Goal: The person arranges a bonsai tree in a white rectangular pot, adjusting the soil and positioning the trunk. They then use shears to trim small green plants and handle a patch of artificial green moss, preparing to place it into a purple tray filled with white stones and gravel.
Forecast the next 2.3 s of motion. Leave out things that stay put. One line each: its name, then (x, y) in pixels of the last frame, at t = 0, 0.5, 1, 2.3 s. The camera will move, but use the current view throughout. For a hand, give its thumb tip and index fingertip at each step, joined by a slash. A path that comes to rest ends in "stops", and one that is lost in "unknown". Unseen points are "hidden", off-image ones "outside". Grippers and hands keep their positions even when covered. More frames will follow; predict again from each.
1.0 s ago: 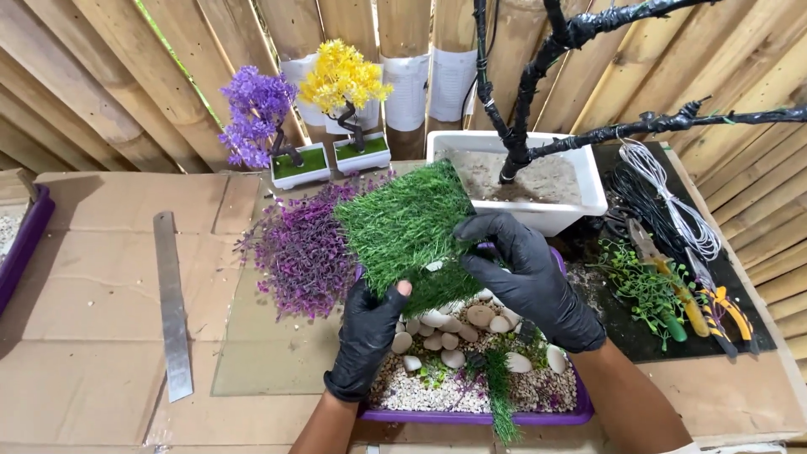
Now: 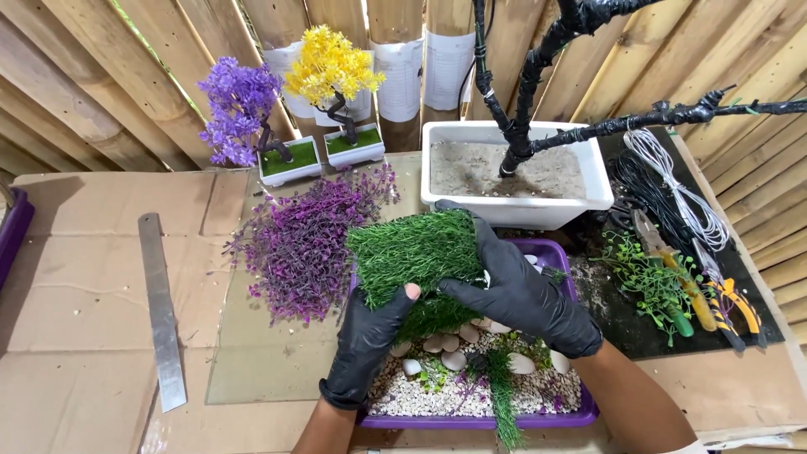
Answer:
green artificial grass patch: (415, 253) (415, 258) (423, 263) (438, 272)
left hand: (427, 290)/(403, 273) (425, 298)/(404, 262) (425, 296)/(385, 253) (428, 307)/(379, 249)
right hand: (425, 293)/(447, 215) (445, 290)/(458, 217) (448, 273)/(447, 234) (487, 236)/(467, 231)

